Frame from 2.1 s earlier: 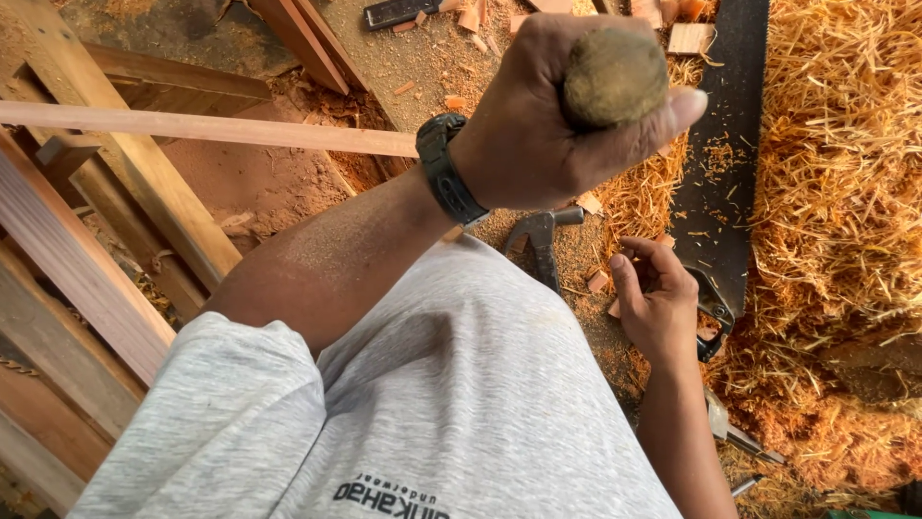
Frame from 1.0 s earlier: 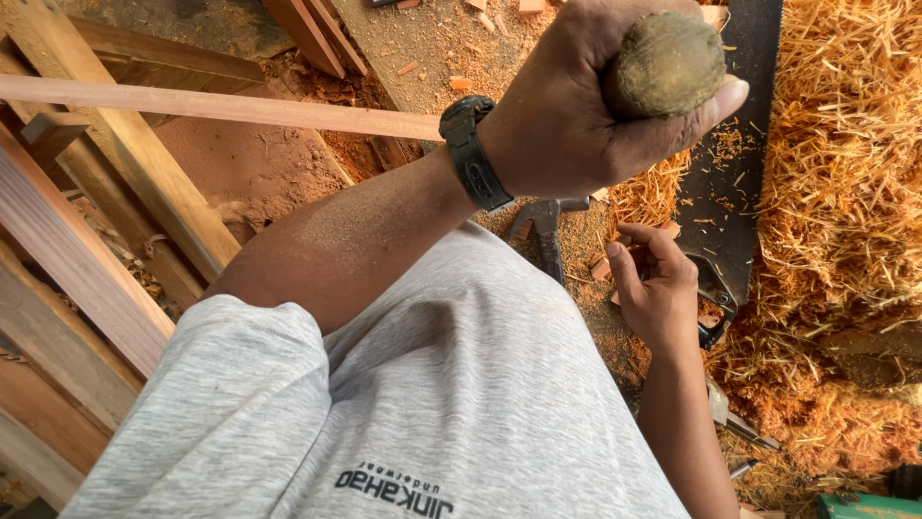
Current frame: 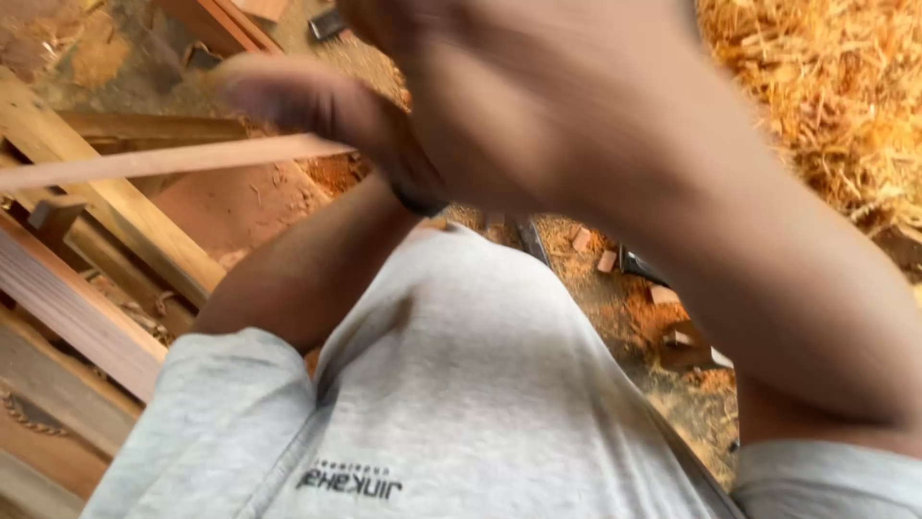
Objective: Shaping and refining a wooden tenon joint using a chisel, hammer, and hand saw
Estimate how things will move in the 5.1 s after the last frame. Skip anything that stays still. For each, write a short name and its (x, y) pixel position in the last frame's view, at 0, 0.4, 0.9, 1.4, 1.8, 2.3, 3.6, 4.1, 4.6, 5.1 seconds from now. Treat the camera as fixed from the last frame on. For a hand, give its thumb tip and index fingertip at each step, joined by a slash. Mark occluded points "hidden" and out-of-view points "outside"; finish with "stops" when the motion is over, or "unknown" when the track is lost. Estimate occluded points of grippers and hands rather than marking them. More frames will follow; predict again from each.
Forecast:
wide chisel with wooden handle: hidden hidden (467, 127) (626, 144) (596, 208) (586, 195) (477, 119) (452, 74) (453, 82) (532, 167)
black claw hammer: (530, 239) (530, 239) (530, 239) (530, 239) (530, 239) (530, 239) (639, 251) (627, 246) (611, 266) (567, 240)
long wooden plank with tenon: (180, 160) (180, 160) (180, 160) (180, 160) (199, 168) (223, 167) (199, 180) stops
left hand: (594, 102)/(542, 110) (536, 103)/(514, 67) (536, 130)/(519, 99) (456, 196)/(470, 92) (353, 158)/(403, 104) (391, 175)/(419, 92) (526, 144)/(501, 159) (514, 120)/(498, 130) (495, 79)/(493, 91) (566, 256)/(598, 257)
right hand: (279, 89)/(454, 78) (238, 115)/(478, 90) outside (612, 173)/(593, 152) (579, 244)/(598, 204) (573, 238)/(585, 199) (606, 272)/(656, 224) (591, 269)/(623, 208) (581, 279)/(611, 231) (592, 250)/(563, 229)

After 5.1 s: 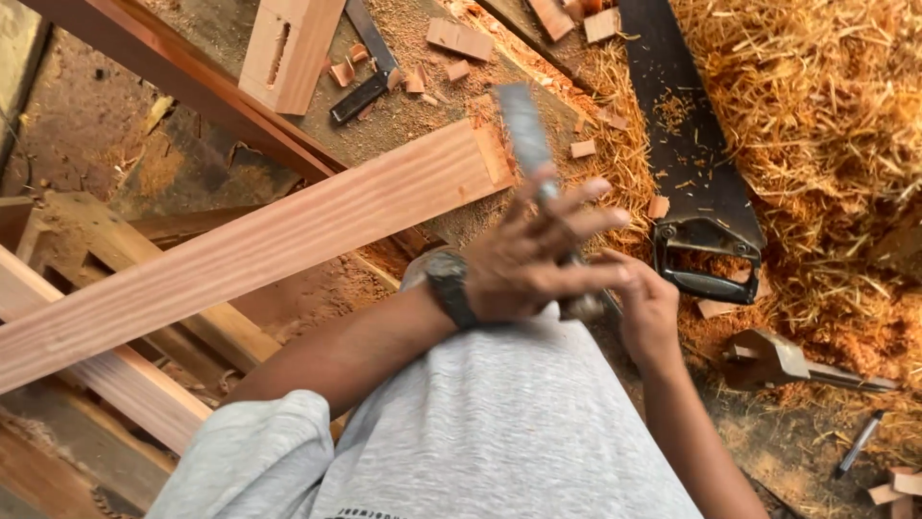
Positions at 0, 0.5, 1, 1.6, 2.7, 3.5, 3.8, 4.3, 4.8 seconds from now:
wide chisel with wooden handle: (549, 199) (596, 210) (539, 188) (452, 46) hidden (344, 159) (287, 163) (316, 204) (388, 172)
black claw hammer: (597, 263) (563, 251) (579, 281) (594, 311) (582, 170) (599, 273) (612, 247) (600, 245) (615, 258)
long wooden plank with tenon: (245, 255) (240, 239) (229, 221) (323, 225) (323, 225) (289, 229) (212, 232) (225, 259) (206, 265)
left hand: (598, 279)/(629, 275) (423, 208)/(397, 160) (424, 168)/(429, 138) (507, 84)/(523, 66) (497, 120)/(487, 126) (388, 198)/(370, 182) (351, 162)/(355, 187) (402, 204)/(368, 212) (438, 205)/(442, 180)
right hand: (626, 270)/(592, 253) (589, 247)/(582, 229) (537, 224)/(523, 212) (569, 296)/(591, 281) (540, 163)/(488, 91) (575, 256)/(598, 212) (584, 238)/(607, 191) (567, 231)/(585, 186) (585, 247)/(612, 200)

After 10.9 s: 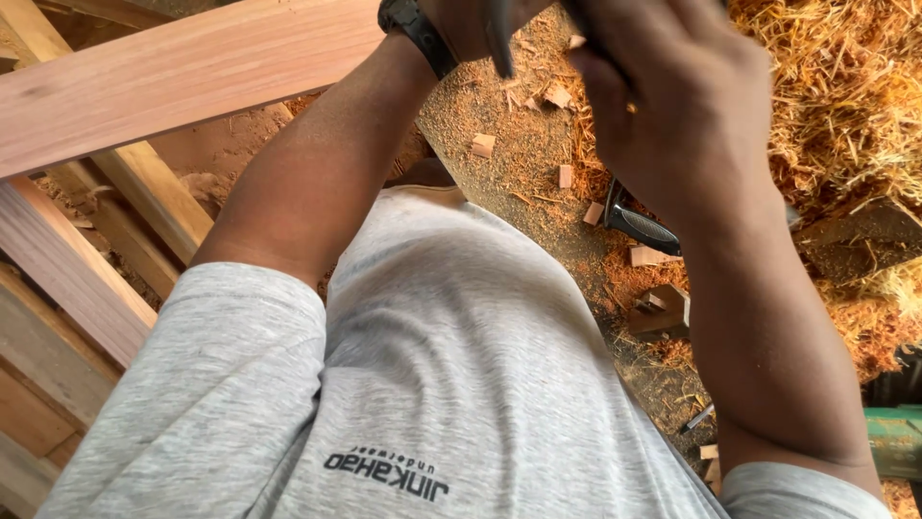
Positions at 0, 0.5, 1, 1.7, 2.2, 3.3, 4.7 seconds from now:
black claw hammer: (605, 36) (591, 64) (587, 79) (627, 68) (576, 97) (599, 75) (540, 134)
right hand: (592, 45)/outside (577, 71)/outside (570, 79)/outside (582, 73)/outside (563, 83)/(568, 3) (571, 83)/outside (606, 170)/(581, 148)

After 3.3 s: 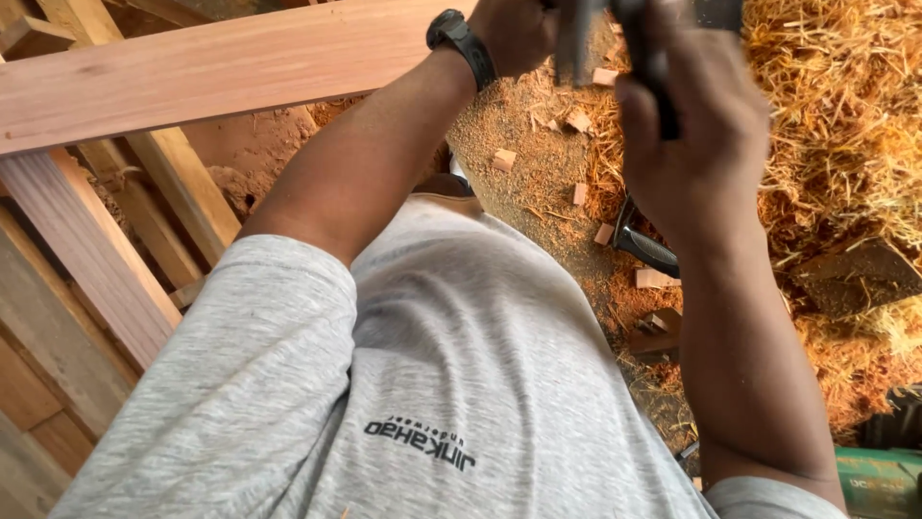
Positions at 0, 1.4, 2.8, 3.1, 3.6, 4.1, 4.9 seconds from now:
wide chisel with wooden handle: hidden (640, 164) (593, 134) (573, 124) (524, 125) (519, 127) (520, 109)
black claw hammer: (651, 79) (527, 158) stops
long wooden plank with tenon: (245, 65) (245, 65) (195, 16) (220, 13) (238, 2) outside (263, 2)
right hand: (624, 85)/(661, 6) (636, 182)/(611, 161) (585, 148)/(597, 102) (569, 136)/(577, 90) (520, 137)/(520, 98) (519, 145)/(518, 104) (517, 126)/(519, 84)

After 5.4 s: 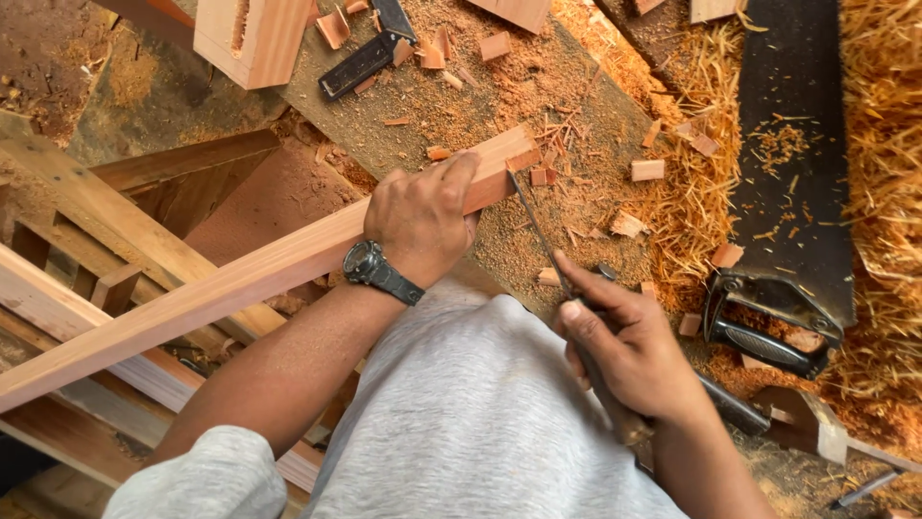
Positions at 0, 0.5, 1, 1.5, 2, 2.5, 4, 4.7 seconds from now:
wide chisel with wooden handle: (572, 293) (621, 307) (587, 335) (580, 350) (579, 351) (573, 339) (574, 332) (684, 319)
long wooden plank with tenon: (259, 274) (242, 297) (268, 298) (296, 286) (301, 284) (305, 281) (302, 280) (250, 293)
left hand: (479, 188)/(476, 161) (477, 186)/(478, 165) (481, 202)/(485, 168) (485, 203)/(485, 167) (483, 207)/(485, 170) (484, 205)/(486, 169) (482, 211)/(488, 173) (466, 183)/(474, 162)
right hand: (571, 313)/(558, 254) (627, 313)/(616, 257) (593, 349)/(571, 294) (585, 361)/(572, 301) (584, 360)/(569, 300) (575, 344)/(556, 289) (577, 337)/(560, 286) (660, 338)/(698, 270)

